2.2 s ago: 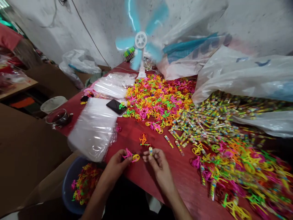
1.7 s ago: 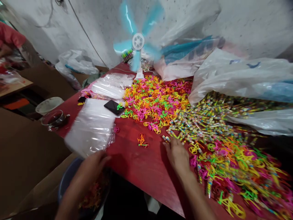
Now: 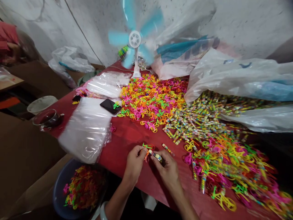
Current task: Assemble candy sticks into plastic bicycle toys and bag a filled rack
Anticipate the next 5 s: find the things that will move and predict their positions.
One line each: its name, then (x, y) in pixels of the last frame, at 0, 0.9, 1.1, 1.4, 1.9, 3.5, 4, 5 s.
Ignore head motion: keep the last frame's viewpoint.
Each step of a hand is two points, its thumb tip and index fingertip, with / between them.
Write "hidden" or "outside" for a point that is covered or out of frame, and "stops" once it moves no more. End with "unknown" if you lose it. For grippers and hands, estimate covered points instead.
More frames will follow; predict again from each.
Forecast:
orange toy bicycle with green handlebar: (147, 152) (194, 153) hidden hidden hidden hidden hidden hidden
wrapped candy stick: (158, 157) (213, 166) (233, 167) (156, 134) (163, 137) (155, 154) (159, 161) (160, 160)
wrapped candy stick: (152, 153) (201, 155) hidden hidden hidden hidden hidden hidden
pink toy bicycle with green handlebar: hidden (152, 126) (152, 126) (152, 126) (152, 126) (144, 161) (152, 164) (153, 162)
small plastic toy bicycle: hidden hidden hidden (144, 145) (138, 139) hidden hidden hidden
left hand: (147, 148)/(148, 153) (160, 137)/(160, 137) (148, 132)/(151, 132) (143, 147)/(148, 148) (143, 140)/(140, 133) unknown
right hand: (153, 156)/(152, 155) (200, 163)/(199, 156) (218, 159)/(216, 150) (157, 135)/(157, 128) (165, 138)/(163, 135) (154, 155)/(152, 152) (159, 161)/(157, 155) (158, 164)/(155, 162)

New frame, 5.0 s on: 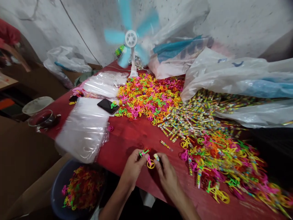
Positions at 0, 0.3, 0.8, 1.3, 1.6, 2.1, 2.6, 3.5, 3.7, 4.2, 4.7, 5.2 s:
wrapped candy stick: (157, 158) (152, 158) (153, 157) (150, 160) (160, 163) hidden hidden hidden hidden hidden hidden hidden
wrapped candy stick: (166, 145) (166, 145) (166, 145) (166, 145) (166, 145) (166, 145) (160, 147) (160, 146) (161, 148) (165, 151) (164, 148) (142, 156)
pink toy bicycle with green handlebar: (147, 158) (146, 159) (148, 157) (146, 157) (155, 159) hidden hidden hidden hidden hidden hidden hidden
green toy bicycle with yellow wheels: hidden hidden hidden hidden hidden hidden (140, 130) (140, 130) (140, 133) (130, 133) (130, 136) (141, 149)
left hand: (150, 154)/(148, 156) (149, 154)/(148, 157) (148, 154)/(147, 160) (145, 155)/(144, 161) (153, 156)/(153, 159) (137, 123)/(140, 118) (135, 138)/(136, 133) (137, 132)/(139, 129) (137, 134)/(140, 131) (124, 136)/(130, 133) (130, 136)/(130, 136) (141, 148)/(141, 152)
right hand: (155, 161)/(152, 159) (152, 160)/(147, 158) (154, 159)/(149, 157) (152, 163)/(146, 158) (164, 166)/(160, 161) (169, 147)/(165, 140) (163, 147)/(160, 143) (161, 146)/(158, 143) (162, 146)/(158, 144) (163, 147)/(161, 145) (163, 150)/(162, 144) (147, 156)/(144, 152)

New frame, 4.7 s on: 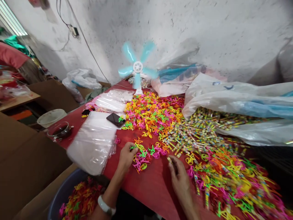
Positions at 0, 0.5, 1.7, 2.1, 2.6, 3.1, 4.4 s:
wrapped candy stick: (169, 160) (152, 165) hidden hidden hidden hidden hidden
green toy bicycle with yellow wheels: (137, 149) (148, 161) hidden hidden hidden hidden hidden
green toy bicycle: hidden hidden (147, 155) (142, 155) (141, 157) (153, 165) hidden
wrapped candy stick: hidden hidden hidden hidden (174, 156) (157, 165) hidden
left hand: (137, 148)/(137, 149) (149, 160)/(148, 164) (145, 160)/(146, 153) (144, 155)/(145, 156) (143, 151)/(141, 151) (154, 158)/(153, 162) (130, 150)/(132, 147)
right hand: (169, 164)/(168, 159) (154, 169)/(151, 164) (175, 163)/(170, 155) (155, 157)/(151, 154) (176, 156)/(173, 156) (158, 166)/(155, 165) (176, 154)/(170, 151)

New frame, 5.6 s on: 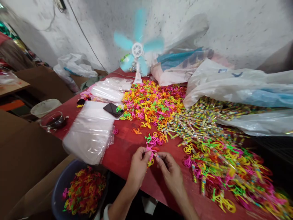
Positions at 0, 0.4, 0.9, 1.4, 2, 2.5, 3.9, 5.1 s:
pink toy bicycle with yellow wheel: (151, 154) (150, 153) (192, 146) hidden hidden hidden hidden hidden
wrapped candy stick: (157, 156) (153, 157) (200, 152) hidden hidden hidden hidden hidden
green toy bicycle with pink wheel: (148, 139) (148, 139) (150, 140) (141, 139) (144, 146) (148, 150) hidden hidden
wrapped candy stick: hidden hidden hidden hidden (159, 144) (153, 152) hidden hidden
pink toy bicycle with orange wheel: (156, 137) (156, 137) (156, 137) (156, 137) (156, 137) (156, 137) (141, 133) (154, 145)
left hand: (153, 151)/(152, 154) (149, 152)/(149, 155) (150, 139)/(152, 140) (143, 140)/(140, 138) (146, 146)/(144, 142) (146, 150)/(148, 145) (144, 134)/(141, 135) (150, 144)/(151, 148)
right hand: (157, 157)/(154, 157) (155, 158)/(152, 161) (196, 156)/(195, 150) (177, 147)/(170, 144) (160, 148)/(158, 143) (156, 155)/(151, 151) (169, 140)/(170, 140) (163, 153)/(159, 150)

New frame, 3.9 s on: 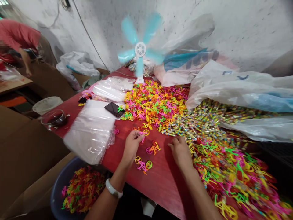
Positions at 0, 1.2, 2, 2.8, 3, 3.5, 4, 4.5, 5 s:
pink toy bicycle with orange wheel: (143, 134) (156, 147) hidden hidden hidden hidden hidden hidden hidden
orange toy bicycle with pink wheel: (154, 149) hidden (144, 146) (148, 147) (147, 147) (174, 149) hidden hidden hidden
wrapped candy stick: hidden hidden (163, 137) (151, 151) (151, 150) (181, 153) hidden hidden hidden
yellow-orange toy bicycle: hidden hidden hidden hidden hidden hidden (147, 131) (151, 143) (154, 145)
wrapped candy stick: hidden hidden hidden hidden hidden hidden (177, 137) (161, 149) (158, 150)
left hand: (145, 135)/(143, 136) (152, 145)/(153, 149) (146, 141)/(146, 141) (146, 147)/(146, 148) (146, 147)/(146, 149) (158, 141)/(158, 141) (145, 133)/(145, 131) (149, 141)/(149, 144) (151, 146)/(151, 148)
right hand: (170, 142)/(171, 142) (164, 155)/(160, 152) (166, 140)/(165, 140) (153, 154)/(150, 153) (154, 153)/(150, 152) (187, 156)/(183, 153) (177, 138)/(176, 136) (161, 150)/(162, 148) (160, 152)/(160, 152)

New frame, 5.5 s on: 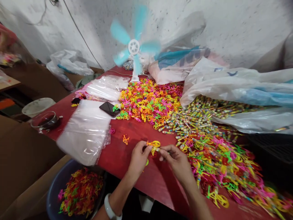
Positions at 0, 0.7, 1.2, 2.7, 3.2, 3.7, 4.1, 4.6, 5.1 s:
pink toy bicycle with yellow-green wheels: (146, 163) (141, 145) (147, 148) (189, 139) hidden hidden hidden hidden hidden
wrapped candy stick: hidden (160, 139) (152, 151) hidden hidden hidden hidden hidden hidden
orange toy bicycle with red wheels: (125, 139) (125, 139) (125, 139) (118, 139) hidden hidden hidden hidden hidden
bunch of colorful toy bicycles: hidden hidden hidden hidden (150, 109) (143, 121) (139, 133) (137, 116) (133, 132)
left hand: (149, 146)/(149, 147) (144, 147)/(145, 149) (149, 148)/(148, 151) (117, 141)/(121, 138) (109, 160)/(115, 159) (68, 173)/(71, 168) (134, 144)/(137, 136) (128, 120)/(126, 110) (127, 128)/(131, 124)
right hand: (165, 149)/(164, 151) (161, 142)/(159, 141) (153, 153)/(151, 154) (189, 141)/(193, 132) (141, 115)/(142, 107) (139, 134)/(138, 125) (143, 149)/(142, 134) (149, 118)/(149, 109) (141, 127)/(140, 122)

